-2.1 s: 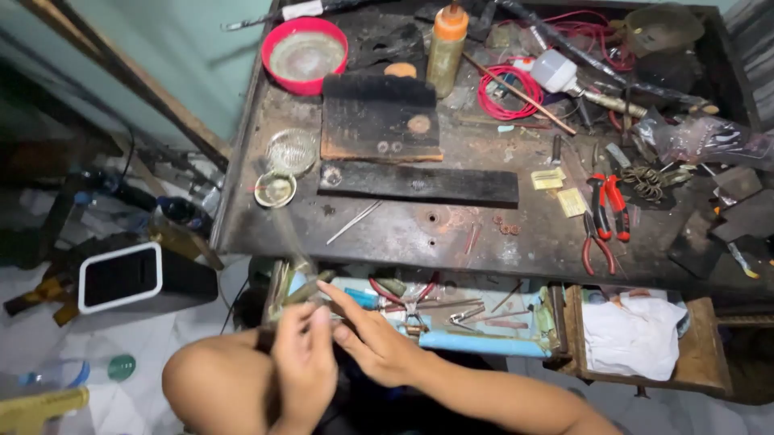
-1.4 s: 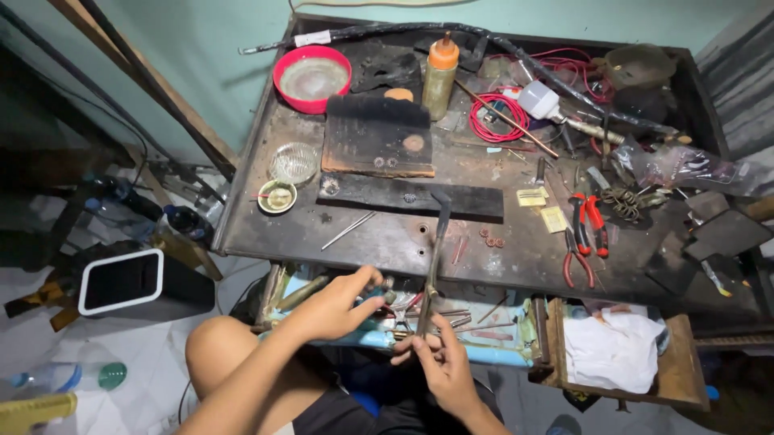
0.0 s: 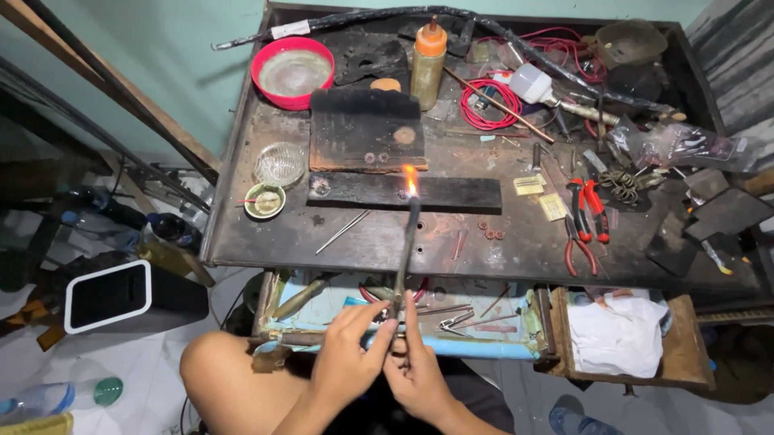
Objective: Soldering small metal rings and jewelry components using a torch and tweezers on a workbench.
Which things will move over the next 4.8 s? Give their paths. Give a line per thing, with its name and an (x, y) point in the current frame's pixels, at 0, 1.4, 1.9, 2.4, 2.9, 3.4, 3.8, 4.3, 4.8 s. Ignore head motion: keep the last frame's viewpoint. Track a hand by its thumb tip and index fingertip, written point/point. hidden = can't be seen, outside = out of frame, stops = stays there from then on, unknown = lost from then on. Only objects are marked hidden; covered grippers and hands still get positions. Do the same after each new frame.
soldering torch: (402, 278) (377, 268) (379, 268) (376, 263) stops
metal tweezers: (342, 232) (428, 268) (458, 211) (440, 213) (441, 215) (438, 213) stops
left hand: (392, 324)/(388, 304) (372, 303)/(372, 288) (375, 302)/(375, 287) (372, 297)/(372, 282) stops
right hand: (386, 354)/(411, 295) (432, 285)/(415, 276) (456, 218)/(462, 200) (446, 220)/(444, 213) (446, 221)/(445, 216) (444, 221)/(444, 216) stops

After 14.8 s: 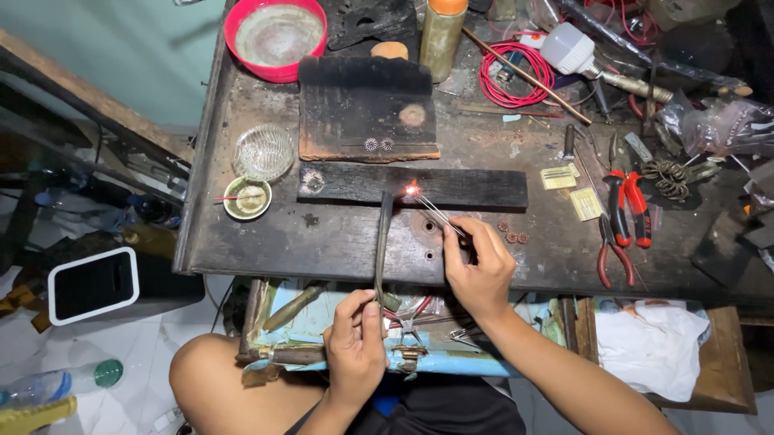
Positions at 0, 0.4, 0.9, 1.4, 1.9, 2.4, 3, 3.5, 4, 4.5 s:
soldering torch: (379, 268) (378, 268) (378, 268) (174, 297) (142, 163) hidden hidden hidden hidden hidden
metal tweezers: (445, 220) (446, 220) (446, 221) (452, 226) (457, 225) (447, 223) (438, 220) (361, 169) (364, 173) (366, 173)
left hand: (374, 311)/(375, 294) (374, 310)/(374, 294) (373, 310)/(375, 295) (180, 325)/(165, 320) (164, 153)/(163, 143) (70, 175)/(54, 171) (450, 240)/(447, 246) (351, 168)/(356, 167) (357, 170)/(361, 169) (360, 172)/(366, 174)
right hand: (451, 228)/(451, 222) (451, 228)/(452, 222) (452, 230)/(453, 224) (455, 234)/(457, 229) (456, 230)/(462, 233) (447, 231)/(457, 241) (442, 241)/(452, 258) (432, 246)/(447, 247) stops

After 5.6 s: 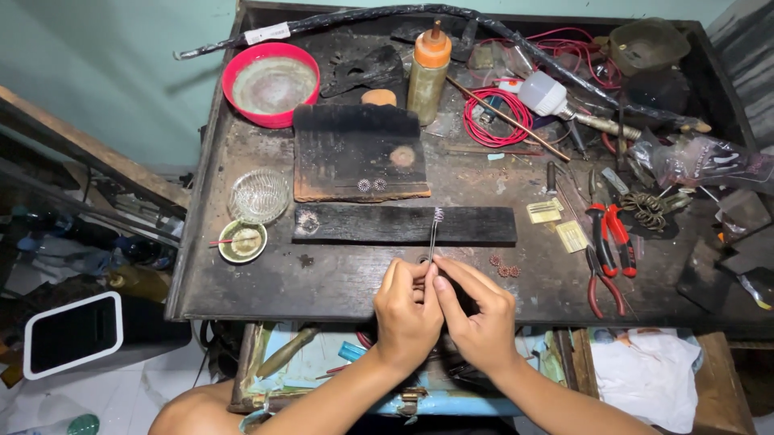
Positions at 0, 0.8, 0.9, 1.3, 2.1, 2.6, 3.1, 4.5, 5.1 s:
metal tweezers: (432, 251) (460, 269) (460, 269) (456, 276) (395, 226) (364, 219) (362, 221) stops
small coiled metal jewelry piece: (438, 215) (438, 239) (438, 242) (437, 253) (421, 191) (405, 224) (403, 228) stops
left hand: (432, 270)/(429, 274) (473, 284)/(469, 308) (475, 283)/(469, 309) (474, 290)/(466, 311) (388, 243)/(395, 241) (357, 217)/(364, 216) (352, 219)/(361, 218) (353, 221)/(361, 219) (358, 227)/(365, 224)
right hand: (439, 281)/(435, 260) (469, 276)/(470, 281) (473, 278)/(470, 279) (464, 287)/(468, 286) (468, 271)/(464, 270) (448, 283)/(451, 296) stops

